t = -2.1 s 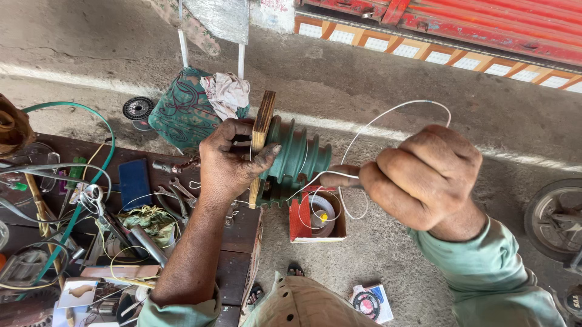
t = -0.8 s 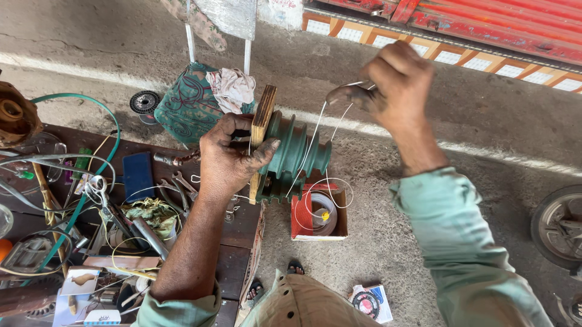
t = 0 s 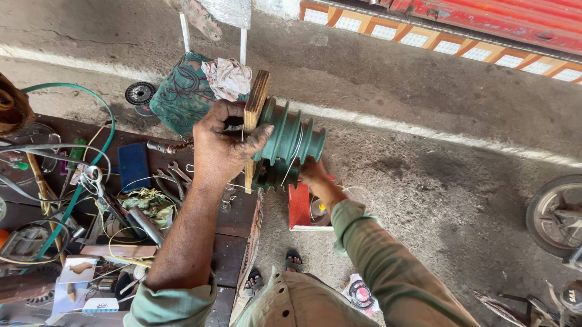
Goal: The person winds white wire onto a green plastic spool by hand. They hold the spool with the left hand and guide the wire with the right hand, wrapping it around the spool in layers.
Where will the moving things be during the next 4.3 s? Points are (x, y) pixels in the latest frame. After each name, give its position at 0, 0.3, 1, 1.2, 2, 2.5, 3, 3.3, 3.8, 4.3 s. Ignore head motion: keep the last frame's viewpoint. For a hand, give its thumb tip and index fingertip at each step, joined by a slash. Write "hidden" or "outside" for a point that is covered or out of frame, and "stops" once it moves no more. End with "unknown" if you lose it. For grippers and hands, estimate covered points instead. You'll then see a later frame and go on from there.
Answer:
white wire: (296, 153) (294, 149) (303, 139) (303, 149) (299, 149) (297, 148) (299, 155) (299, 148) (297, 152) (300, 156)
right hand: (295, 161)/(291, 151) (278, 192)/(278, 201) (313, 77)/(326, 81) (294, 140)/(293, 137) (300, 146)/(296, 153) (312, 120)/(324, 121) (282, 217)/(285, 223) (309, 94)/(319, 97) (298, 194)/(300, 195) (283, 205)/(284, 209)

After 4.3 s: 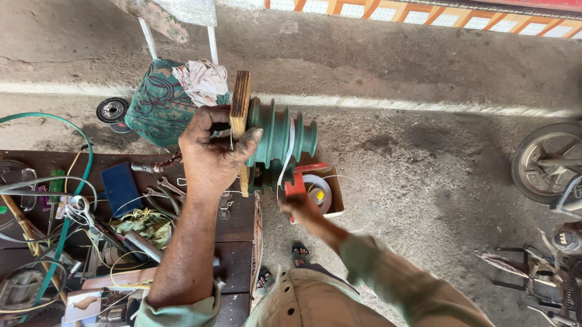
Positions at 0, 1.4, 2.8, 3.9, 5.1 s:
left hand: (259, 131)/(236, 121) (254, 131)/(232, 122) (255, 136)/(225, 104) (254, 137)/(221, 102) (253, 135)/(217, 99)
right hand: (282, 201)/(283, 206) (284, 163)/(285, 161) (287, 175)/(285, 174) (269, 220)/(277, 221) (290, 117)/(287, 117)

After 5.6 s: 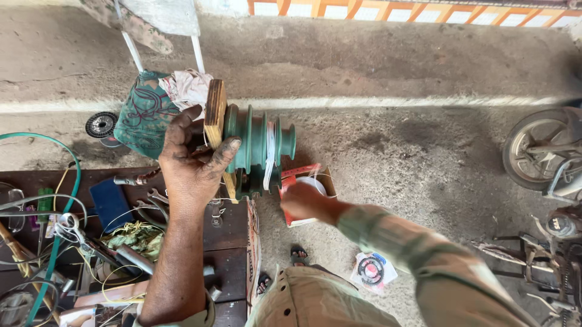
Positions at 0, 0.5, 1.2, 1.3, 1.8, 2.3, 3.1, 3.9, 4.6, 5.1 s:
right hand: (285, 203)/(291, 203) (277, 240)/(275, 233) (274, 109)/(279, 107) (274, 145)/(275, 151) (283, 126)/(296, 125) (275, 234)/(279, 231) (285, 213)/(289, 217) (290, 155)/(298, 158) (281, 149)/(291, 147) (271, 230)/(278, 230)

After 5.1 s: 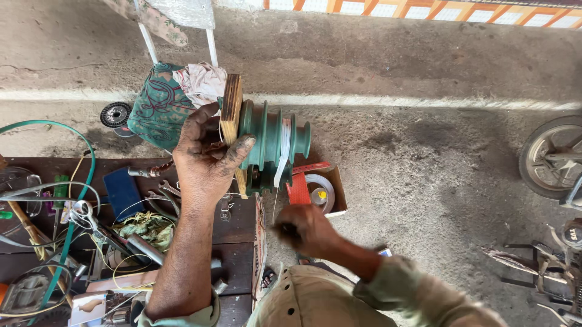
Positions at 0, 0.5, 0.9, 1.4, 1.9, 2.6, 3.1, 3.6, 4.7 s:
right hand: (278, 226)/(286, 227) (280, 173)/(282, 174) (297, 133)/(307, 130) (283, 227)/(289, 224) (281, 184)/(284, 192) (279, 198)/(280, 199) (301, 109)/(295, 111) (302, 127)/(308, 127) (281, 199)/(290, 197)

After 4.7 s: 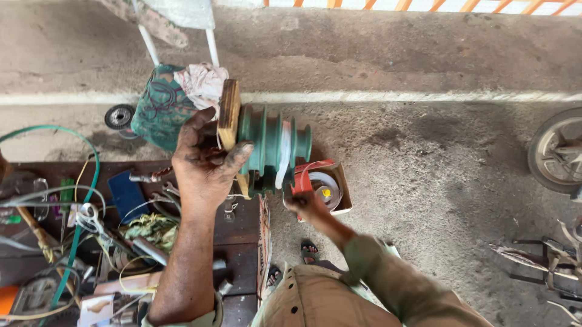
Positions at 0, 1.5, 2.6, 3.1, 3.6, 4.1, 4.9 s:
right hand: (284, 199)/(293, 196) (275, 199)/(280, 201) (292, 93)/(301, 91) (299, 210)/(296, 212) (283, 191)/(287, 198) (286, 117)/(290, 118) (284, 141)/(284, 139)

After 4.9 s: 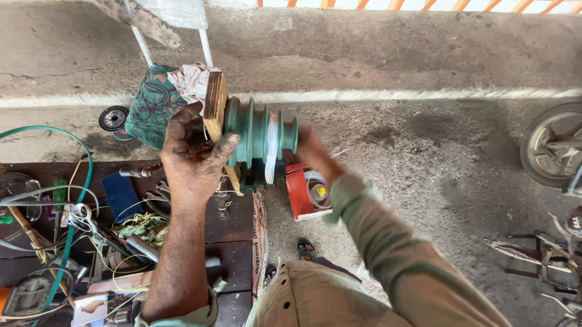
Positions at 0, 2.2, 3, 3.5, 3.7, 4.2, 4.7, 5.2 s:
right hand: (277, 138)/(277, 137) (274, 172)/(275, 179) (273, 204)/(276, 207) (281, 114)/(279, 115) (270, 200)/(271, 202) (278, 107)/(279, 104) (293, 165)/(290, 167) (275, 198)/(281, 207)

